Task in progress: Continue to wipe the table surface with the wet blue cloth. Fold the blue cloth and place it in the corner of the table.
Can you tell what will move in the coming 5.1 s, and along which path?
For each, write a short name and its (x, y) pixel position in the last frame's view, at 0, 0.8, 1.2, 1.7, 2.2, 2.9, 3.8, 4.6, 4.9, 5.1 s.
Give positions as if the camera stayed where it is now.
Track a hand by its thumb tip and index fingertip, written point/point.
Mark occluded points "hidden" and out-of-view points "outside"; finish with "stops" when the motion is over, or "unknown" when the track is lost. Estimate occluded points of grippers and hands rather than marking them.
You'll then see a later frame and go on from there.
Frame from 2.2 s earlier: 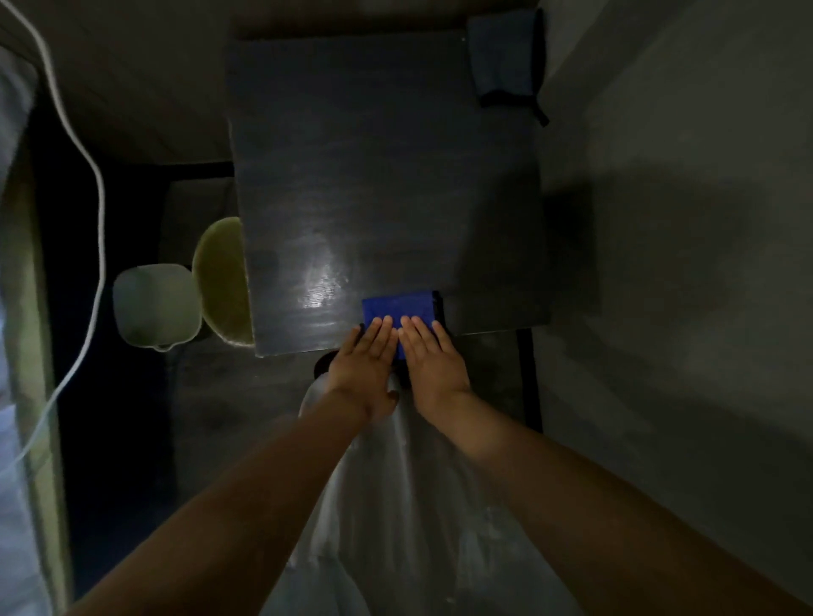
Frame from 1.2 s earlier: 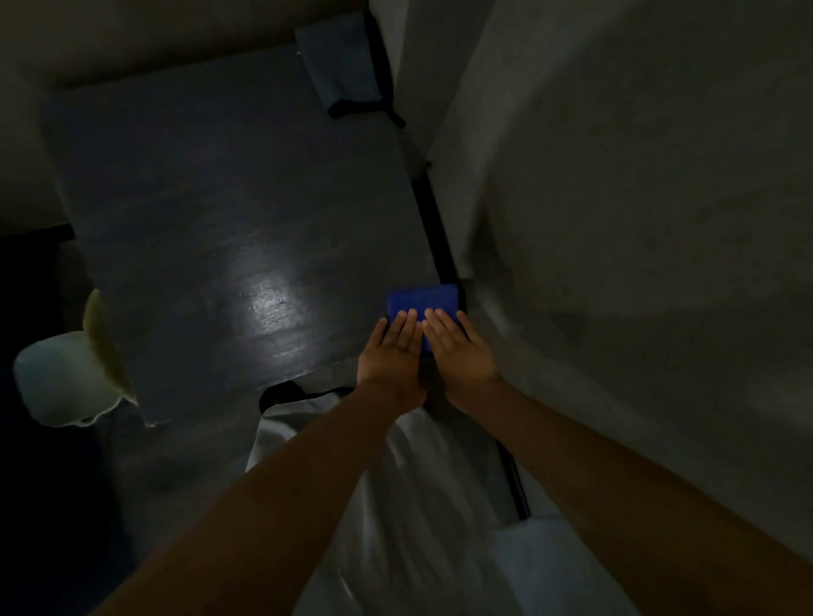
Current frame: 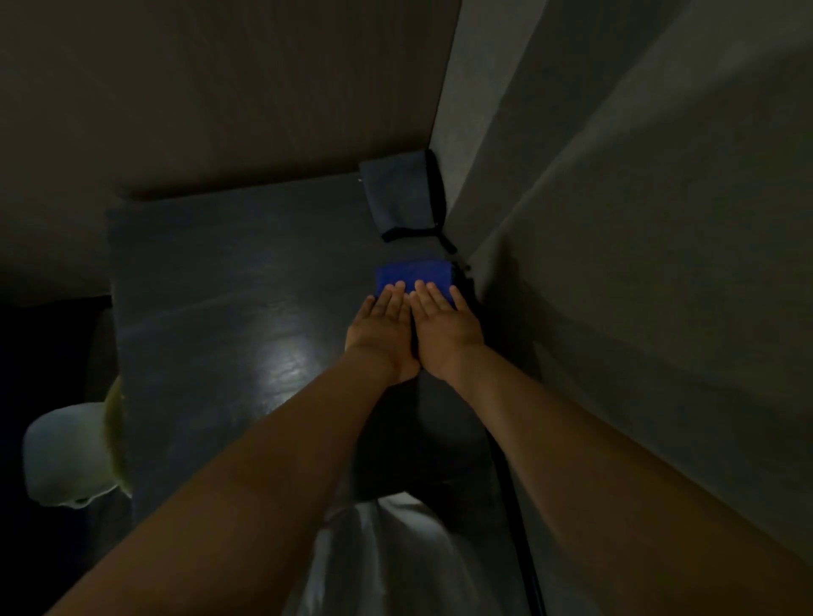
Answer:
blue cloth with black trim: (415, 292) (413, 279) (416, 280) (405, 223) (390, 176) (382, 186) (385, 211) (391, 196) (396, 197) (370, 204)
gray cloth with green underside: (401, 194) (401, 194) (401, 194) (401, 194) hidden hidden (366, 173) (297, 196) stops
left hand: (422, 351)/(409, 283) (380, 284)/(371, 267) (382, 280)/(377, 275) (381, 226)/(374, 219) (371, 177)/(367, 173) (366, 208)/(369, 199) (370, 198)/(371, 195) (378, 228)/(359, 197) (411, 241)/(385, 216) (400, 221)/(407, 219)
right hand: (413, 331)/(411, 285) (447, 275)/(455, 284) (445, 278)/(455, 289) (435, 207)/(448, 204) (413, 192)/(412, 175) (390, 207)/(397, 150) (396, 208)/(389, 189) (413, 172)/(380, 130) (384, 154)/(357, 91) (366, 163)/(351, 138)

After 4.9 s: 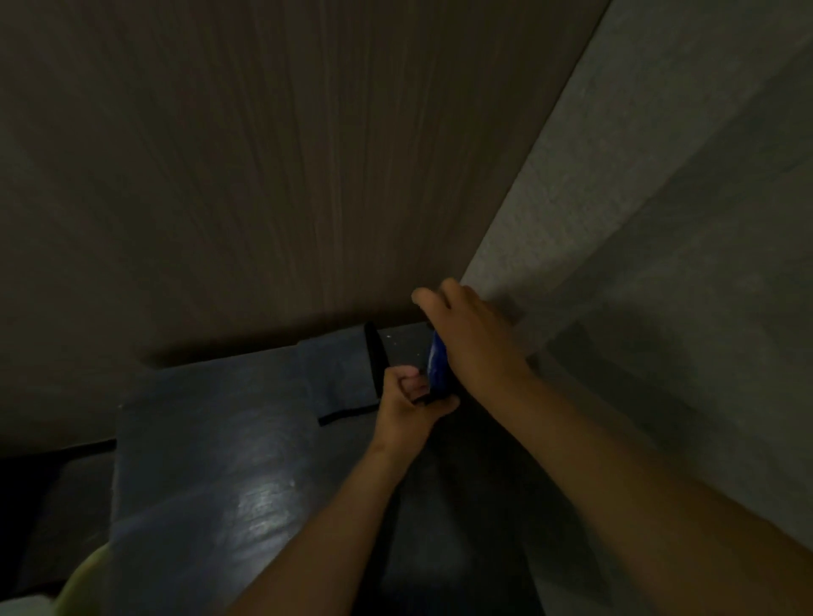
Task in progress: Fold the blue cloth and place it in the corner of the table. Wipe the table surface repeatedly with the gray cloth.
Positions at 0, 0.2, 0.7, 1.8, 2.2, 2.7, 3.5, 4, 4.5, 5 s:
blue cloth with black trim: (438, 363) (408, 366) (394, 360) (433, 354) stops
gray cloth with green underside: (343, 371) (343, 371) (343, 371) (340, 361) (353, 359) (353, 366) (320, 372) (244, 381) (168, 392) (122, 405)
left hand: (453, 404)/(425, 378) (439, 382)/(444, 379) (394, 395)/(394, 403) (366, 401)/(341, 357) (379, 393)/(363, 349) (393, 409)/(365, 350) (349, 416)/(334, 355) (284, 423)/(267, 360) (218, 430)/(199, 370) (174, 435)/(156, 379)
right hand: (433, 331)/(410, 279) (409, 333)/(395, 311) (400, 362)/(391, 313) (349, 390)/(342, 345) (367, 395)/(364, 348) (367, 400)/(364, 348) (328, 405)/(335, 353) (263, 406)/(269, 359) (197, 417)/(203, 370) (159, 423)/(161, 378)

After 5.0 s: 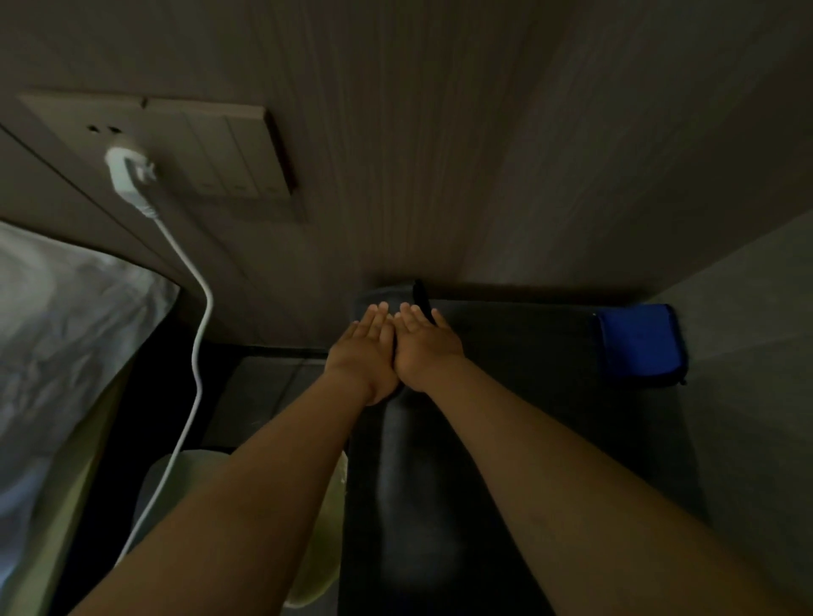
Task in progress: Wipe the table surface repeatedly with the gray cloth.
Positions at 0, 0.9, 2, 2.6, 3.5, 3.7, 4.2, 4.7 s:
gray cloth with green underside: (393, 320) (378, 374) (494, 384) (578, 397) (582, 429) (583, 429) (626, 433) (662, 433)
left hand: (406, 357)/(391, 305) (409, 437)/(382, 364) (529, 442)/(500, 371) (603, 452)/(589, 381) (612, 494)/(585, 413) (621, 494)/(590, 413) (667, 504)/(634, 418) (693, 504)/(667, 418)
right hand: (395, 343)/(393, 305) (389, 415)/(384, 364) (507, 412)/(497, 371) (598, 430)/(585, 382) (599, 466)/(587, 413) (598, 465)/(590, 413) (643, 476)/(631, 416) (674, 474)/(662, 417)

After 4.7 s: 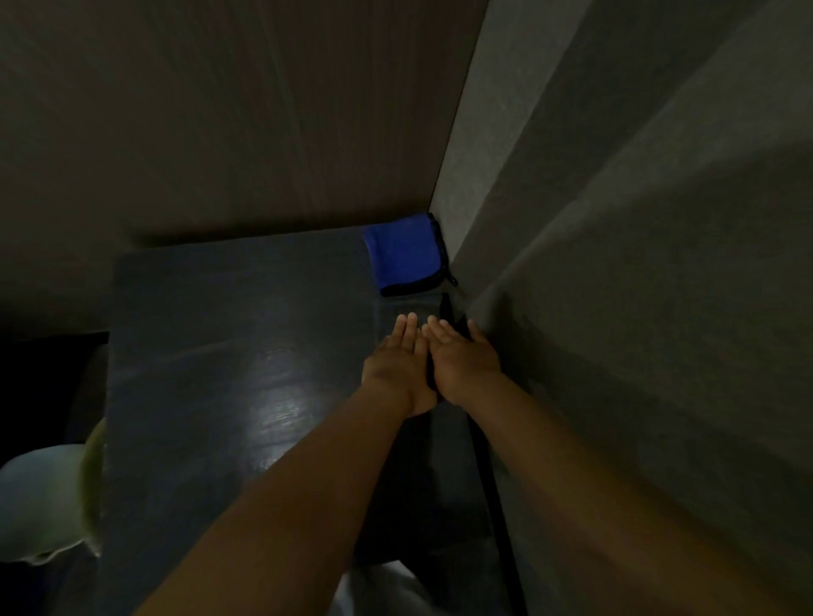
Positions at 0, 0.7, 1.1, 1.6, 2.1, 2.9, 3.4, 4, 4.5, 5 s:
gray cloth with green underside: (418, 331) (388, 336) (323, 349) (247, 366) (168, 379) (133, 390) (132, 444) (192, 431) (263, 420) (335, 408)
left hand: (441, 387)/(425, 317) (410, 384)/(392, 324) (343, 394)/(323, 334) (262, 408)/(246, 348) (180, 413)/(169, 357) (150, 427)/(140, 371) (151, 496)/(141, 422) (219, 482)/(206, 409) (289, 474)/(275, 403) (354, 465)/(342, 394)
right hand: (426, 365)/(422, 317) (396, 368)/(395, 323) (326, 381)/(326, 336) (250, 398)/(252, 352) (175, 415)/(177, 363) (140, 423)/(143, 376) (159, 502)/(143, 428) (223, 484)/(205, 414) (289, 473)/(275, 403) (352, 455)/(344, 394)

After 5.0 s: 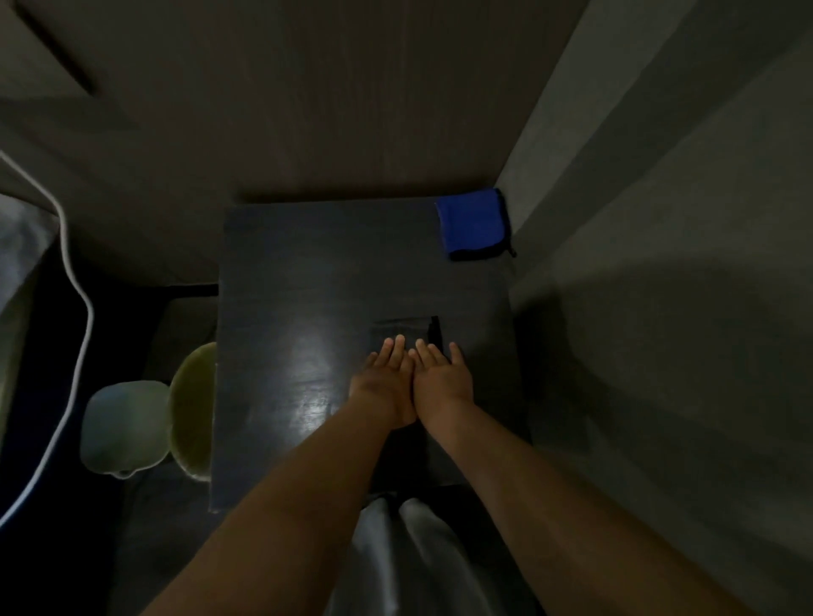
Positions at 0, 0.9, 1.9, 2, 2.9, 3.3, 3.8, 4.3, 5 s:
gray cloth with green underside: (405, 352) (476, 345) (484, 355) (487, 359) (490, 393) (458, 396) (382, 407) (306, 420) (236, 439)
left hand: (421, 400)/(411, 341) (488, 397)/(483, 336) (482, 412)/(481, 355) (485, 418)/(485, 359) (488, 470)/(478, 399) (454, 472)/(443, 404) (374, 491)/(367, 416) (299, 500)/(293, 428) (240, 514)/(221, 444)
right hand: (419, 392)/(412, 341) (485, 371)/(483, 338) (513, 383)/(492, 341) (515, 388)/(495, 345) (501, 433)/(493, 381) (466, 436)/(464, 388) (382, 453)/(387, 398) (300, 471)/(311, 410) (241, 490)/(239, 428)

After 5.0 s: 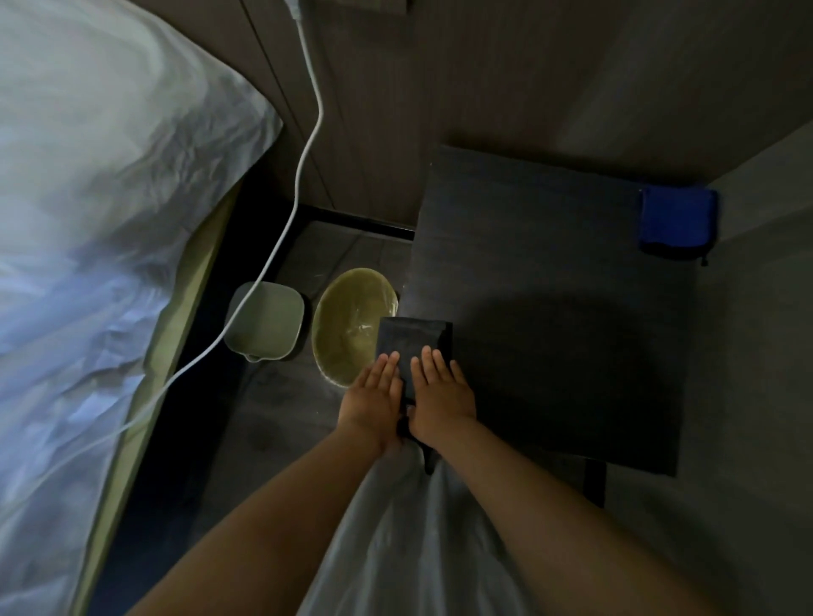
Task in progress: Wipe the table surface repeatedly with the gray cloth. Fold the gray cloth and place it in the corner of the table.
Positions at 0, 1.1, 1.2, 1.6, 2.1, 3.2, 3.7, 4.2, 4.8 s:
gray cloth with green underside: (413, 356) (449, 383) (461, 385) (521, 396) (595, 416) (662, 391) (657, 316) (655, 302) (669, 291)
left hand: (407, 419)/(400, 356) (435, 463)/(444, 394) (445, 466)/(456, 396) (498, 476)/(514, 407) (564, 501)/(587, 426) (645, 461)/(648, 395) (656, 385)/(641, 319) (629, 343)/(636, 307) (664, 316)/(654, 301)
right hand: (410, 399)/(416, 347) (455, 433)/(450, 390) (466, 438)/(462, 394) (521, 450)/(518, 406) (592, 476)/(591, 429) (656, 447)/(656, 401) (654, 367)/(654, 323) (711, 319)/(686, 310) (661, 309)/(656, 315)

